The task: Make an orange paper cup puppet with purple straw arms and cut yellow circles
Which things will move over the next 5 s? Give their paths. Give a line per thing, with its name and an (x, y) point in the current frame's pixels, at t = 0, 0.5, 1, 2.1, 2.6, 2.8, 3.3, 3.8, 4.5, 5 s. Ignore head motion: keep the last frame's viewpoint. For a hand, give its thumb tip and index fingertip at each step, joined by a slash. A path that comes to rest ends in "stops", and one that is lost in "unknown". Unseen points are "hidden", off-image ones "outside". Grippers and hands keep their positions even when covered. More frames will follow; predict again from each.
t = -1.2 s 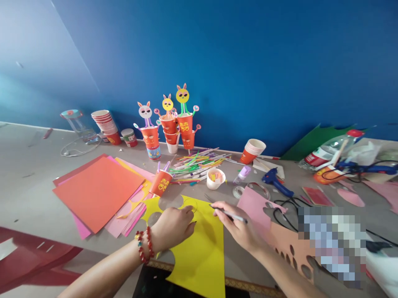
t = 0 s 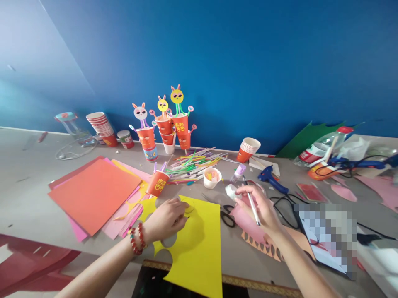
white pen with black tip: (252, 205) (229, 229) (242, 202) (216, 214) (215, 215) (215, 215) (218, 216) stops
small clear tape roll: (231, 191) (213, 217) (198, 205) (203, 211) (203, 210) (203, 210) hidden hidden hidden hidden
yellow paper circle: hidden hidden (187, 206) (187, 206) (187, 206) (187, 201) (201, 214) stops
black pen cap: hidden (191, 237) (191, 249) stops
left hand: (184, 216)/(188, 218) (199, 238)/(198, 220) (196, 214)/(195, 198) (192, 216)/(194, 199) (187, 205)/(187, 198) (186, 195)/(184, 196) (200, 205)/(197, 204) (201, 206)/(199, 205) stops
right hand: (238, 198)/(239, 193) (222, 222)/(220, 227) (238, 200)/(229, 195) (207, 220)/(206, 204) (207, 219)/(203, 205) (206, 220)/(205, 205) (204, 227)/(206, 205) stops

